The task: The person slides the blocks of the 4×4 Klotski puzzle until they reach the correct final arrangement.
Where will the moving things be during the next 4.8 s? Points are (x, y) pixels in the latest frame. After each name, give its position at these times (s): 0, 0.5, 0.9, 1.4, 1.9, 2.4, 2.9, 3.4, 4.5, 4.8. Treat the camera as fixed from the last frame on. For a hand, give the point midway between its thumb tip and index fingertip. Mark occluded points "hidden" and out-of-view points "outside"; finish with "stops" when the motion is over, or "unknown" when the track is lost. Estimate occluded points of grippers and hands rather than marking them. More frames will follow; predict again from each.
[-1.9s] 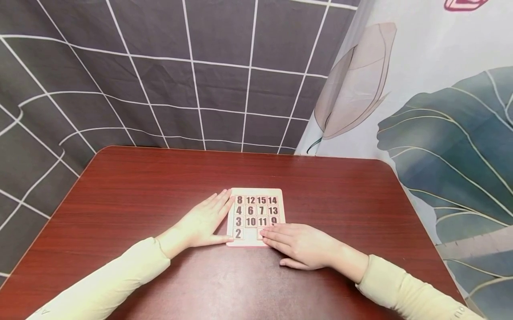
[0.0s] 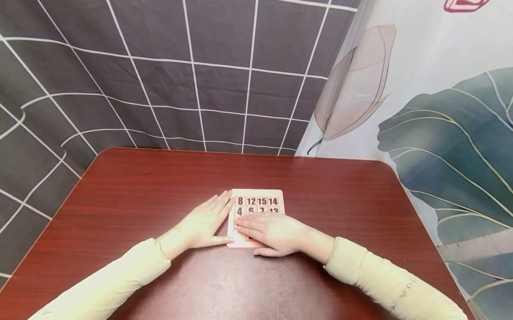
number 3 puzzle tile: (239, 223) (239, 223) (239, 226) (238, 235) stops
number 4 puzzle tile: (240, 212) (240, 212) (240, 212) (240, 212) (240, 212) (239, 223) stops
number 8 puzzle tile: (240, 201) (240, 201) (240, 201) (240, 201) (240, 201) (240, 201) (240, 201) (240, 204) (240, 212) (240, 212)
number 12 puzzle tile: (252, 201) (252, 201) (252, 201) (252, 201) (252, 201) (252, 201) hidden hidden (249, 201) (241, 202)
right hand: (249, 241) (250, 244) (250, 245) (250, 249) (249, 227) (250, 241) (249, 221) (247, 220) (256, 215) (249, 216)

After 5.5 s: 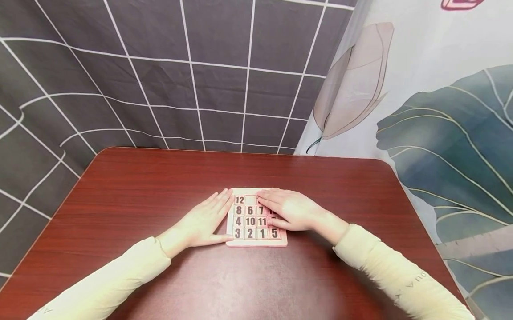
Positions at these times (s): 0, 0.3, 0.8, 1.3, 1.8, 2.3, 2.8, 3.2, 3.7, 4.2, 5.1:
number 15 puzzle tile: (261, 200) (261, 200) (251, 200) stops
number 14 puzzle tile: (272, 200) (272, 200) (272, 200) (272, 200) (272, 200) (263, 200) stops
number 13 puzzle tile: (273, 210) (273, 210) (273, 210) (273, 210) (273, 210) (273, 210) (273, 210) (273, 211) (272, 201) stops
number 9 puzzle tile: hidden hidden hidden hidden (274, 222) (274, 222) (274, 222) (274, 222) (274, 222) (274, 221) (273, 211)
right hand: (265, 212) (269, 212) (259, 213) (265, 210) (284, 210) (275, 212) (277, 216) (281, 224) (279, 212) (281, 230) (280, 223)

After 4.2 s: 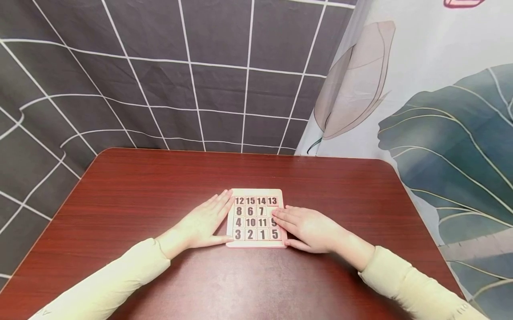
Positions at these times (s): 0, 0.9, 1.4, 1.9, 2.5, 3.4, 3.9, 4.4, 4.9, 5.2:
number 2 puzzle tile: (250, 235) (250, 235) (250, 235) (250, 235) (250, 235) (250, 235) (250, 235) (250, 235) (257, 235) (262, 235)
number 9 puzzle tile: (274, 222) (273, 212) stops
number 5 puzzle tile: (275, 235) (275, 235) (275, 235) (275, 233) (274, 223) stops
number 1 puzzle tile: (262, 235) (262, 235) (262, 235) (262, 235) (262, 235) (264, 235) (274, 234) hidden hidden hidden
right hand: (282, 231) (281, 225) (286, 249) (285, 246) (283, 240) (273, 252) (285, 252) (266, 254) (266, 254) (272, 253)

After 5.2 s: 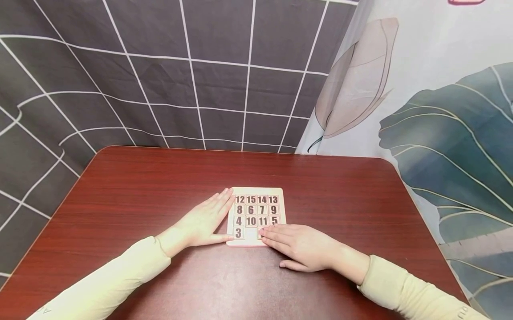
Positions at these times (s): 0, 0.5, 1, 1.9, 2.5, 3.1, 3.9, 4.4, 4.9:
number 3 puzzle tile: (238, 233) (238, 233) (239, 234) (251, 233) stops
number 4 puzzle tile: (239, 220) (239, 220) (239, 220) (239, 221) (240, 232) stops
number 8 puzzle tile: (240, 210) (240, 210) (240, 210) (240, 210) (240, 210) (240, 210) (239, 221) stops
number 12 puzzle tile: (240, 199) (240, 199) (240, 199) (240, 199) (240, 199) (240, 199) (240, 199) (241, 200) (240, 209)
right hand: (273, 252) (256, 249) (251, 250) (254, 237) (253, 250) (250, 224) (250, 234) (248, 214) (248, 224)

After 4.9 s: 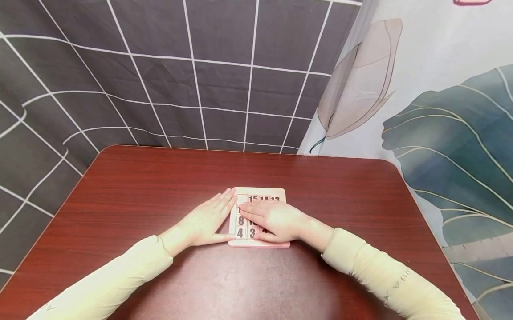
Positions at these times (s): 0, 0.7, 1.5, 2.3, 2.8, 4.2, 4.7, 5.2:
number 15 puzzle tile: (253, 199) (252, 200) (242, 199) stops
number 14 puzzle tile: (264, 199) hidden hidden (255, 200) stops
right hand: (250, 224) (260, 215) (257, 212) (264, 212) (268, 211) (279, 221) (282, 220) (281, 215)

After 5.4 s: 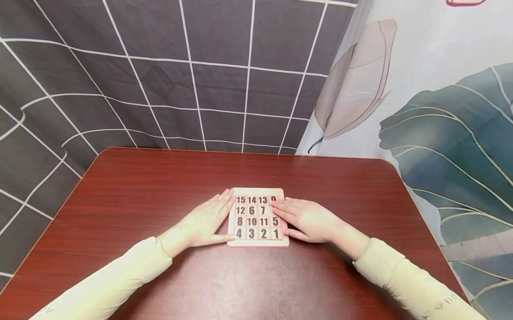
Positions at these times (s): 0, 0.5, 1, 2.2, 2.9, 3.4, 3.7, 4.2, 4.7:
number 2 puzzle tile: (264, 234) (264, 234) (264, 234) (264, 234) (264, 235) (276, 234) (275, 234) hidden hidden
number 3 puzzle tile: (252, 234) (252, 234) (252, 234) (252, 234) (252, 234) (252, 234) (252, 234) (252, 234) (263, 234)
number 5 puzzle tile: (275, 221) (275, 221) (274, 210) stops
number 1 puzzle tile: (276, 234) (276, 234) (276, 234) (275, 222) stops
right hand: (280, 222) (281, 234) (280, 223) (283, 239) (272, 250) (284, 251) (283, 250) (260, 252) (272, 252)

